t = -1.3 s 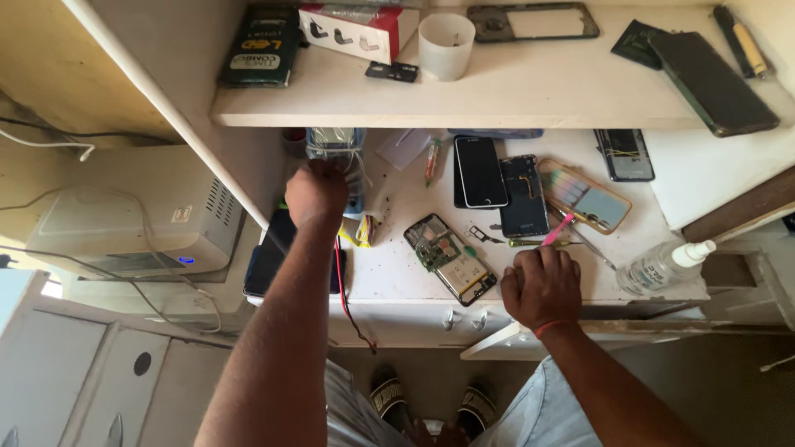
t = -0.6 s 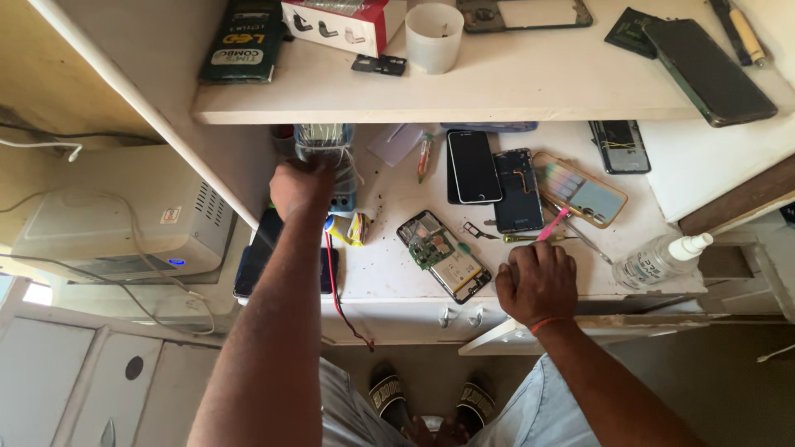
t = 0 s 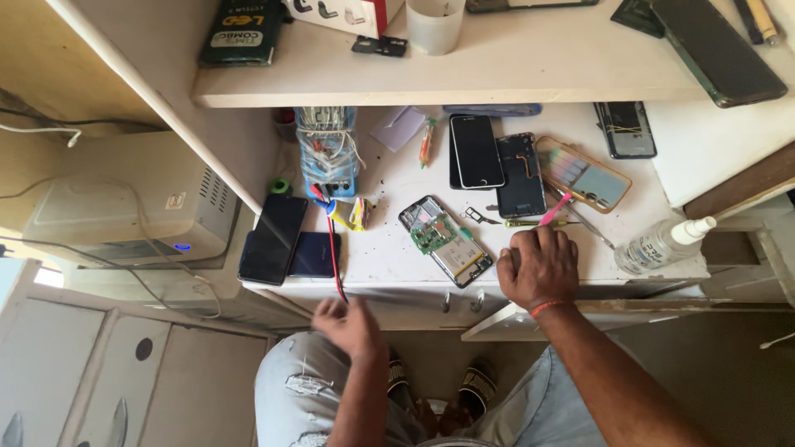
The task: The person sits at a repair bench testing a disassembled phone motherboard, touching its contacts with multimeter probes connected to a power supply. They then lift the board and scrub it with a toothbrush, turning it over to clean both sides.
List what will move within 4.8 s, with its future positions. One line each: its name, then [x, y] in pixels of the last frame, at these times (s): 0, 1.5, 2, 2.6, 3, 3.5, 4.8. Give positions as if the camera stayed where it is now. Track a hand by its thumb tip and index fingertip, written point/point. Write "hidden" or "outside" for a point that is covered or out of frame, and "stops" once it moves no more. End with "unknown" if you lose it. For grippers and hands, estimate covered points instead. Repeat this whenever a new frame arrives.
red multimeter probe with lead: hidden [449, 403] [401, 399] [403, 420] [360, 351] [364, 265] [382, 241]
black multimeter probe with lead: hidden [459, 371] [406, 387] [405, 392] [511, 338] [456, 236] [438, 239]
left hand: [350, 287]/[319, 289] [441, 415]/[440, 388] [438, 419]/[439, 406] [420, 402]/[421, 384] [386, 329]/[380, 312] [390, 251]/[383, 239] [397, 234]/[391, 223]
right hand: [505, 251]/[516, 246] [430, 360]/[430, 370] [401, 414]/[386, 393] [436, 393]/[414, 355] [482, 338]/[486, 333] [446, 263]/[443, 255] [420, 229]/[424, 223]

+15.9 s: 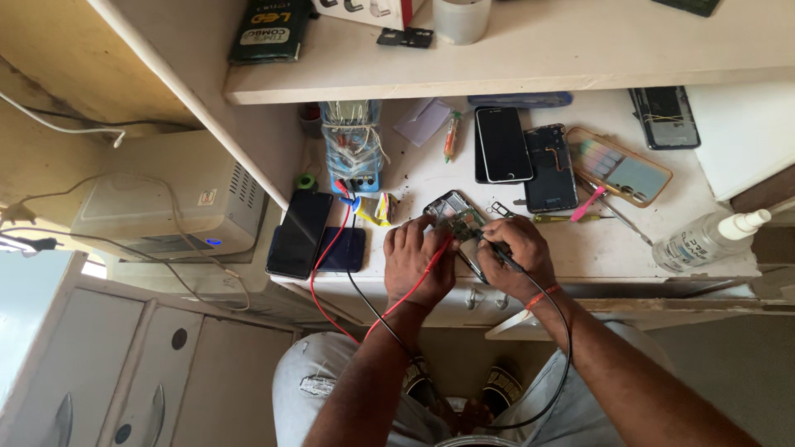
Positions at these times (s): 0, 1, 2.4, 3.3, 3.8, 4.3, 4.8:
black multimeter probe with lead: [504, 256] [505, 257] [512, 223] [499, 189] [521, 182] [462, 232] [407, 235]
white-edged smartphone: [504, 144] [504, 144] [500, 148] [488, 154] [485, 155] [368, 208] [329, 256]
black phone chassis with orange flex cable: [549, 169] [549, 169] [549, 169] [545, 164] [509, 193] stops
left hand: [455, 242]/[446, 229] [459, 243]/[449, 233] [453, 248]/[444, 233] [452, 245]/[442, 232] [451, 247]/[442, 233] [458, 251]/[449, 228] [383, 237]/[380, 219]
right hand: [487, 243]/[493, 238] [489, 244]/[496, 240] [500, 202]/[496, 192] [467, 189]/[508, 168] [495, 160]/[518, 157] [424, 220]/[447, 218] [369, 242]/[389, 235]

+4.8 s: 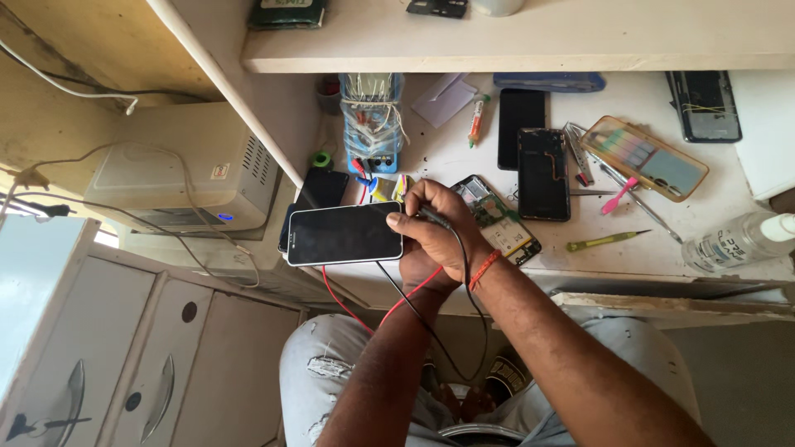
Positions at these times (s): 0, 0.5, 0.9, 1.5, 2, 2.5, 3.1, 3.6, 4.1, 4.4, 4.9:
black multimeter probe with lead: [432, 216] [363, 250] [278, 281] [503, 205] [530, 225] [529, 215] [533, 222] stops
white-edged smartphone: [345, 235] [236, 297] [140, 330] hidden hidden hidden hidden hidden hidden hidden hidden
left hand: [403, 218]/[401, 198] [478, 232]/[471, 217] [464, 236]/[458, 220] [465, 238]/[458, 223] [483, 233]/[474, 216] [481, 232]/[472, 217] [485, 237]/[478, 219] [484, 237]/[477, 220] [482, 238]/[475, 220] stops
right hand: [390, 221]/[412, 215] [309, 264]/[336, 251] [215, 296]/[243, 285] [505, 215]/[487, 197] [516, 226]/[518, 212] [510, 214]/[512, 207] [511, 219]/[515, 215] [511, 219]/[513, 215] stops

